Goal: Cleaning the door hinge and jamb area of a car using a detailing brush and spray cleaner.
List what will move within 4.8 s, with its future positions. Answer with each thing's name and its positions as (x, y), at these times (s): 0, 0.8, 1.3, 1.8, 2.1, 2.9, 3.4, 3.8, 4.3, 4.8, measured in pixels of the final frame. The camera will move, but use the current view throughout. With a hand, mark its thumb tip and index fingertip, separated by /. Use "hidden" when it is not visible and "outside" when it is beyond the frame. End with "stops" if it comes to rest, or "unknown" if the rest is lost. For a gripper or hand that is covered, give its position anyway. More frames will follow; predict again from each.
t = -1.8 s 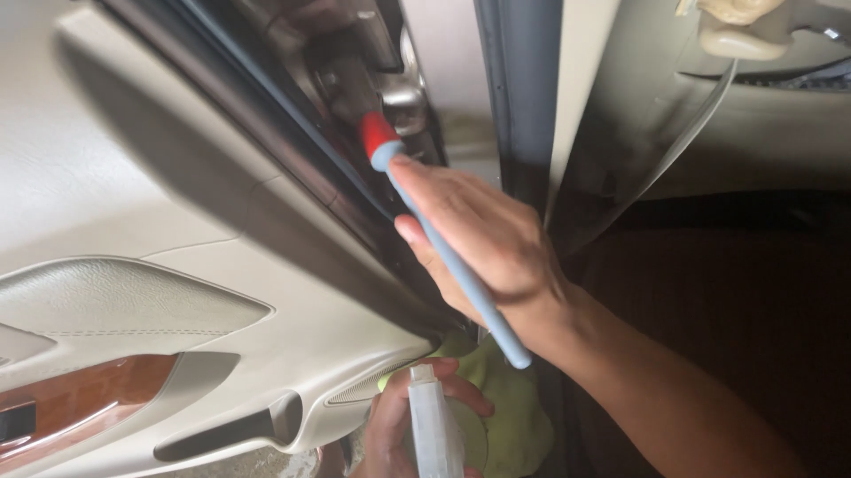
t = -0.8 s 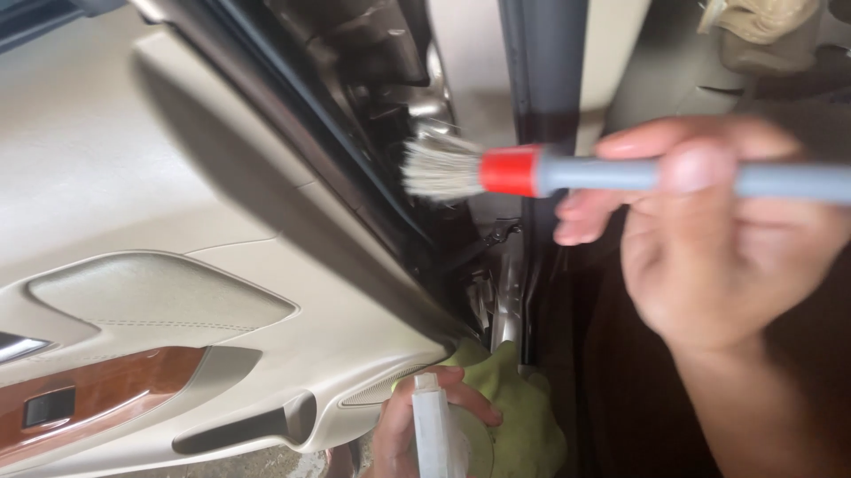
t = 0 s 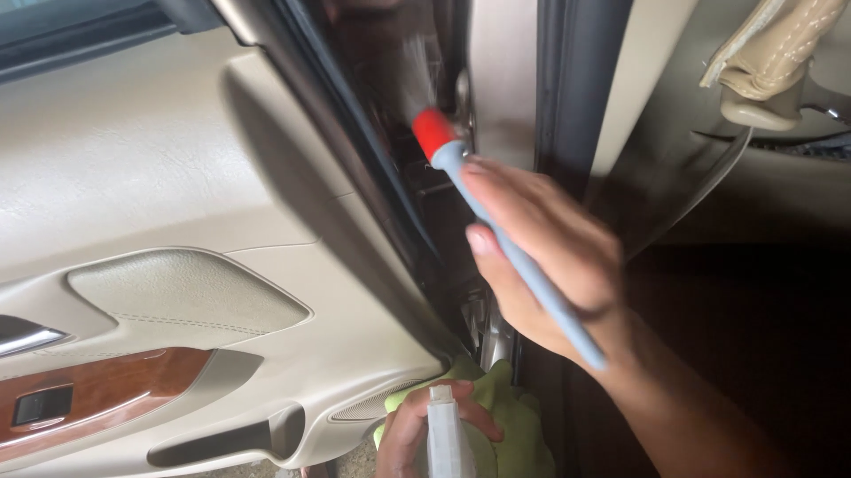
gray detailing brush with red collar: (492, 223) (533, 219) (588, 156) (515, 208) (571, 212) (522, 246) (479, 265) (490, 257) (466, 264) (466, 306)
clear spray bottle with white trigger head: (452, 441) (464, 419) (450, 442) (402, 454) (425, 443) (422, 439) (399, 451) (390, 455) (389, 451) (398, 433)
left hand: (454, 477)/(473, 392) (486, 429)/(487, 382) (459, 463)/(468, 395) outside (411, 408)/(466, 451) (431, 418)/(471, 443) (426, 426)/(455, 435) (342, 466)/(440, 461) (471, 462)/(540, 463) (450, 416)/(467, 453)
right hand: (493, 229)/(491, 178) (492, 166)/(469, 113) (492, 186)/(475, 149) (520, 167)/(514, 130) (520, 213)/(510, 160) (491, 240)/(483, 203) (467, 259)/(462, 235) (478, 243)/(470, 214) (458, 243)/(455, 216) (455, 284)/(453, 245)

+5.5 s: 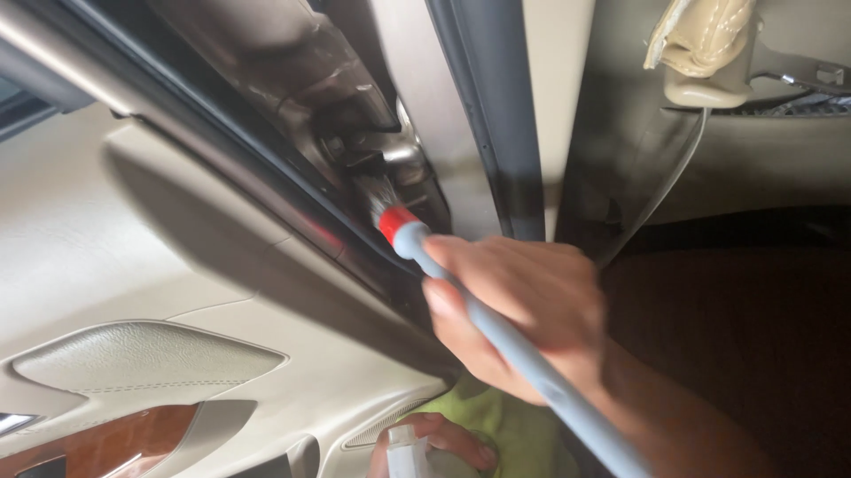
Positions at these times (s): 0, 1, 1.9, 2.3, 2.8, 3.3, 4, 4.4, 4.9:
gray detailing brush with red collar: (476, 312) (414, 272) (694, 398) (663, 441) (659, 443) (496, 357) (469, 322) (594, 427) (553, 393)
clear spray bottle with white trigger head: (415, 457) (415, 449) outside outside (489, 473) (447, 477) (445, 462) outside outside
left hand: (425, 454)/(449, 434) (435, 422)/(428, 441) outside/(451, 418) outside/(495, 412) outside/(488, 428) (413, 472)/(433, 448) (402, 470)/(441, 466) outside outside/(349, 424)
right hand: (439, 281)/(439, 249) (403, 263)/(407, 218) (658, 388)/(634, 346) (623, 431)/(620, 406) (614, 430)/(615, 403) (495, 365)/(482, 346) (468, 319)/(456, 310) (555, 428)/(530, 409) (534, 387)/(526, 407)

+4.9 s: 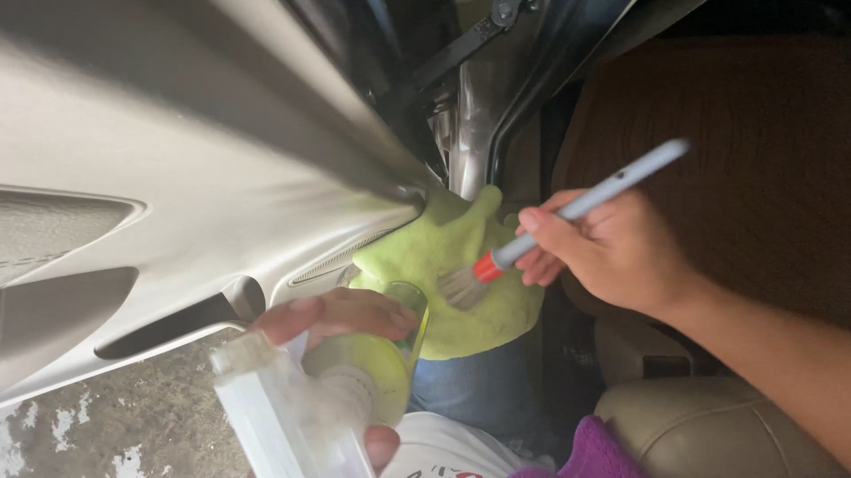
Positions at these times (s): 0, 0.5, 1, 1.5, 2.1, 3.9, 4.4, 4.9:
gray detailing brush with red collar: (565, 215) (617, 239) (562, 268) (566, 227) (575, 252) (556, 84) (570, 48) (775, 147)
clear spray bottle with white trigger head: (348, 388) (349, 394) (370, 390) (377, 385) (363, 385) (369, 317) (375, 321) (390, 332)
left hand: (385, 439)/(306, 301) (383, 472)/(308, 324) (366, 465)/(330, 320) (280, 413)/(348, 319) (305, 367)/(352, 336) (348, 320)/(329, 318) unknown
right hand: (543, 211)/(525, 233) (558, 259)/(536, 249) (527, 274)/(507, 266) (523, 228)/(513, 243) (524, 249)/(517, 257) (497, 48)/outside (522, 2)/outside (754, 29)/(641, 3)

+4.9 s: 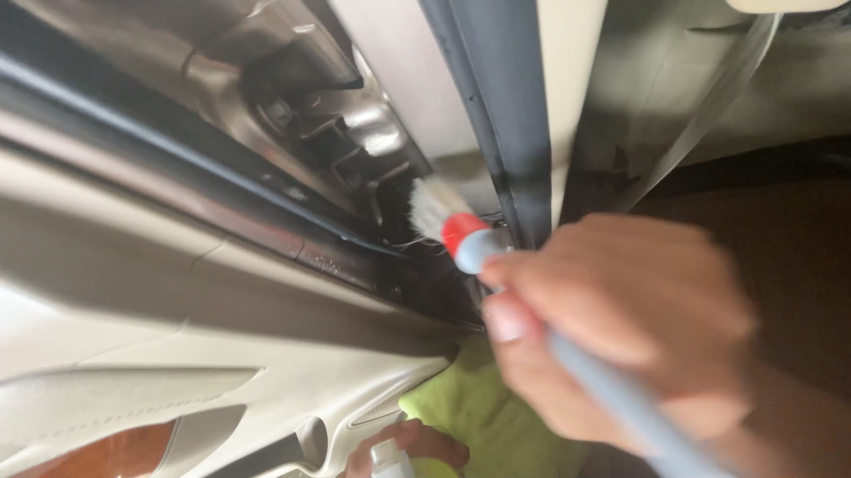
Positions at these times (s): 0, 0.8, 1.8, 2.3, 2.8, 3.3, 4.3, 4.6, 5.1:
gray detailing brush with red collar: (548, 339) (781, 305) (566, 359) (564, 325) (526, 309) (525, 343) (558, 281) (478, 300) (477, 302)
clear spray bottle with white trigger head: (406, 465) (467, 424) outside outside outside outside (416, 473) outside (426, 471)
left hand: (474, 464)/(477, 433) (527, 429)/(443, 342) outside/(427, 398) outside/(430, 406) outside/(427, 405) outside/(436, 416) (377, 463)/outside (330, 453)/(437, 471) (364, 442)/(445, 474)
right hand: (500, 296)/(485, 270) (734, 289)/(653, 225) (497, 328)/(465, 300) (520, 319)/(478, 279) (479, 296)/(454, 287) (486, 332)/(450, 302) (513, 271)/(463, 259) (441, 283)/(437, 291) (445, 288)/(426, 289)

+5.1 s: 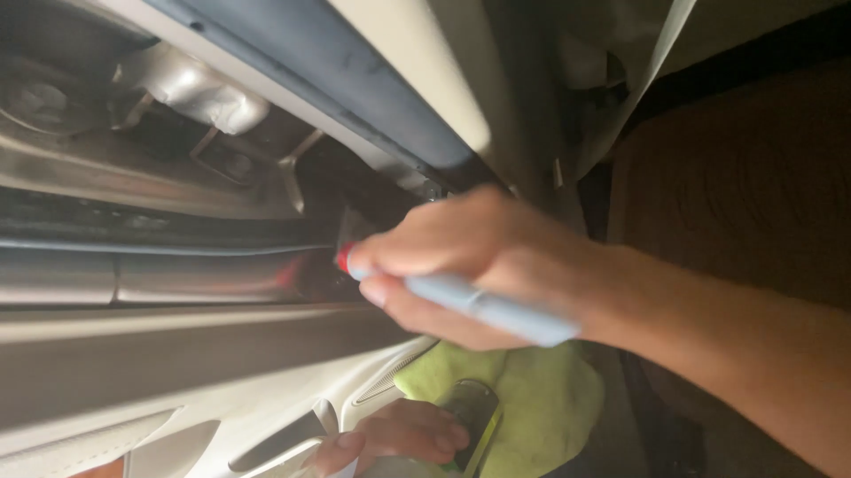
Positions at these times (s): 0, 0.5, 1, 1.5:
gray detailing brush with red collar: (425, 285) (471, 312) (474, 306) (443, 416)
clear spray bottle with white trigger head: (419, 457) (433, 457) (421, 455) (440, 402)
left hand: (348, 436)/(440, 456) (350, 451)/(436, 472) (346, 465)/(401, 449) (441, 370)/(457, 382)
right hand: (377, 278)/(366, 278) (434, 314)/(425, 319) (437, 303)/(407, 298) (408, 415)/(351, 360)

